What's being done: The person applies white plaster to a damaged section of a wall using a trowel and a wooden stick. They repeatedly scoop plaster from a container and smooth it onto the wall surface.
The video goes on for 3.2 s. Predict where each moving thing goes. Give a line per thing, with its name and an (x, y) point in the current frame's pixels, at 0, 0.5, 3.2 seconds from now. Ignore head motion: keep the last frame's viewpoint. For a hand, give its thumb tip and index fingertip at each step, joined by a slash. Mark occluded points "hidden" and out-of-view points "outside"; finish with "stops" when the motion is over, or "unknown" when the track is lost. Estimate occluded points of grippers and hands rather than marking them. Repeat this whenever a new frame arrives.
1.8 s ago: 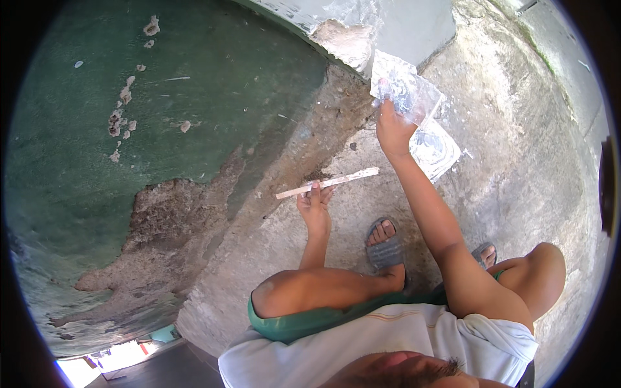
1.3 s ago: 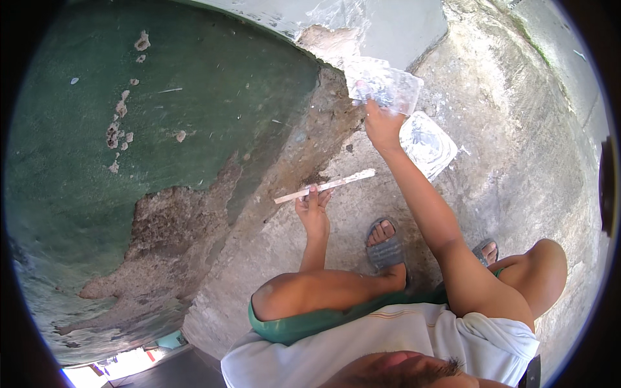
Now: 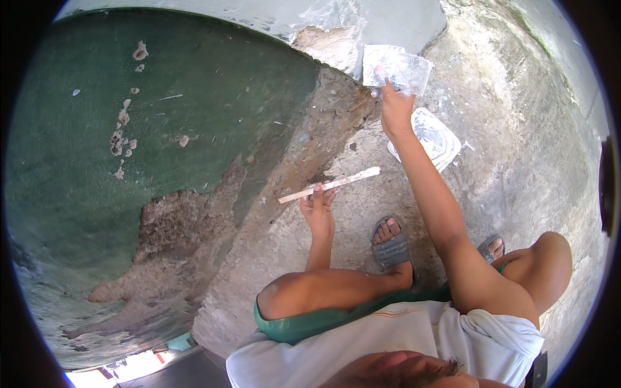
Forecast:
plaster-covered metal trowel: (396, 70) (394, 77) (580, 74)
flat wooden stick: (329, 185) (329, 185) (337, 167)
left hand: (316, 188)/(315, 185) (316, 188)/(315, 185) (336, 184)/(333, 178)
right hand: (379, 74)/(383, 67) (370, 81)/(376, 72) (561, 62)/(563, 65)

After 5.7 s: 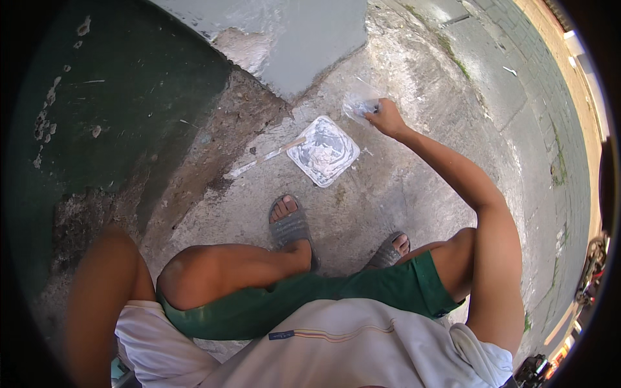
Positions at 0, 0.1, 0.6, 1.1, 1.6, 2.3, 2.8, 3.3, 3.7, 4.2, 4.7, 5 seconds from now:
plaster-covered metal trowel: (360, 107) (355, 105) (333, 113) (310, 126) (309, 140) (318, 132) (296, 80) (235, 109) (192, 92) (193, 108) (207, 96) (208, 97)
flat wooden stick: (267, 157) (267, 157) (266, 159) (253, 144) (252, 144) (237, 143) (239, 141) (199, 170) (191, 164) (190, 162) (195, 164) (198, 165)
right hand: (362, 114)/(366, 110) (358, 116)/(361, 116) (335, 128)/(347, 122) (319, 136)/(327, 128) (321, 142)/(322, 130) (322, 145)/(319, 134) (261, 84)/(268, 72) (217, 103)/(235, 100) (189, 94)/(202, 84) (191, 108)/(202, 99) (199, 96)/(211, 93) (203, 96)/(215, 92)

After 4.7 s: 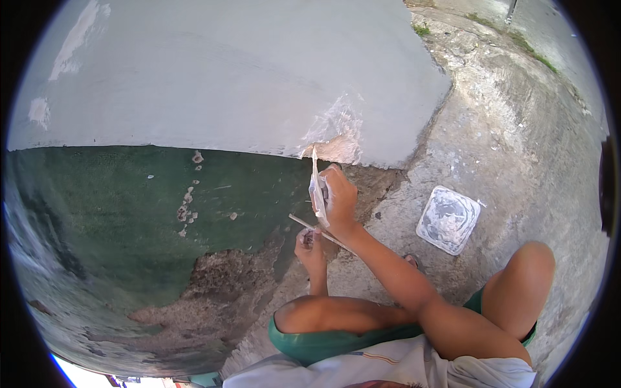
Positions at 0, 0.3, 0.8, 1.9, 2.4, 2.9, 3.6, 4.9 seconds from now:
plaster-covered metal trowel: (317, 188) (318, 189) (323, 187) (313, 194) (320, 190) (299, 202) (464, 202) (447, 196)
flat wooden stick: (322, 234) (324, 234) (310, 225) (317, 232) (313, 231) (315, 239) (337, 227) (390, 238)
left hand: (317, 230)/(314, 230) (319, 230)/(316, 230) (318, 232)/(314, 228) (324, 231)/(318, 225) (316, 233)/(313, 230) (320, 233)/(316, 230) (334, 225)/(328, 224) (384, 240)/(381, 233)
right hand: (311, 188)/(319, 186) (315, 187)/(322, 185) (307, 183)/(315, 184) (303, 193)/(313, 195) (309, 191)/(316, 187) (306, 200)/(310, 192) (472, 215)/(478, 201) (458, 201)/(463, 188)

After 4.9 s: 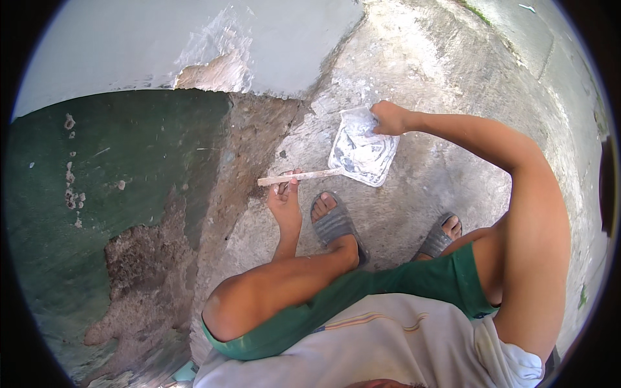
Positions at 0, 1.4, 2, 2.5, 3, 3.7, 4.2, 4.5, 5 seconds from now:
plaster-covered metal trowel: (359, 127) (355, 135) (370, 133) (378, 137) (375, 126) (275, 106) (258, 107) (248, 105) (248, 107)
flat wooden stick: (301, 177) (303, 174) (303, 172) (303, 173) (297, 174) (277, 165) (264, 174) stops
left hand: (293, 179)/(289, 172) (297, 178)/(294, 169) (297, 176)/(294, 168) (297, 175)/(294, 167) (289, 177)/(285, 170) (263, 170)/(263, 166) (252, 180)/(251, 176) stops
right hand: (373, 131)/(378, 118) (374, 138)/(371, 124) (388, 136)/(387, 124) (393, 144)/(394, 129) (384, 139)/(376, 131) (270, 103)/(275, 101) (266, 106)/(260, 100) (262, 109)/(253, 101) (258, 110)/(251, 101)

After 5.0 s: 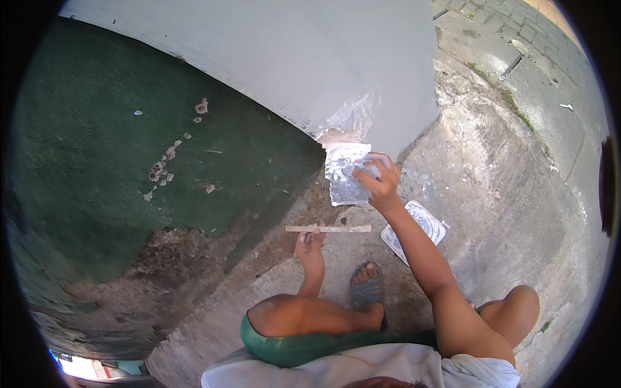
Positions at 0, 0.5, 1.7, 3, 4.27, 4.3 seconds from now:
plaster-covered metal trowel: (348, 174) (361, 176) (366, 168) (335, 176) (358, 172) (348, 172)
flat wooden stick: (328, 229) (325, 229) (321, 230) (315, 228) stops
left hand: (316, 231)/(315, 226) (314, 231)/(312, 227) (309, 233)/(307, 230) stops
right hand: (354, 179)/(353, 170) (367, 175)/(363, 170) (365, 170)/(368, 160) (334, 179)/(341, 170) (352, 175)/(360, 168) (345, 180)/(353, 172)

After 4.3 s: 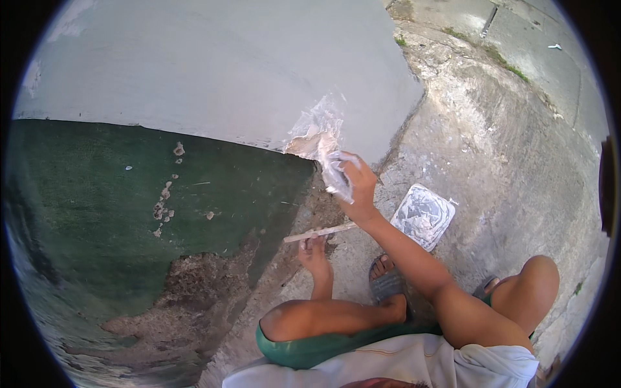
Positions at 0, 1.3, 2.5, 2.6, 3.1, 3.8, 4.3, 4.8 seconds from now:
plaster-covered metal trowel: (334, 170) (323, 181) (307, 191) (328, 174) (335, 176) (338, 178) (323, 185) (316, 182)
right hand: (333, 178)/(339, 168) (320, 189)/(327, 177) (308, 192)/(312, 182) (326, 177)/(329, 168) (326, 183)/(336, 170) (333, 181)/(342, 171) (338, 180)/(335, 179) (335, 178)/(334, 179)

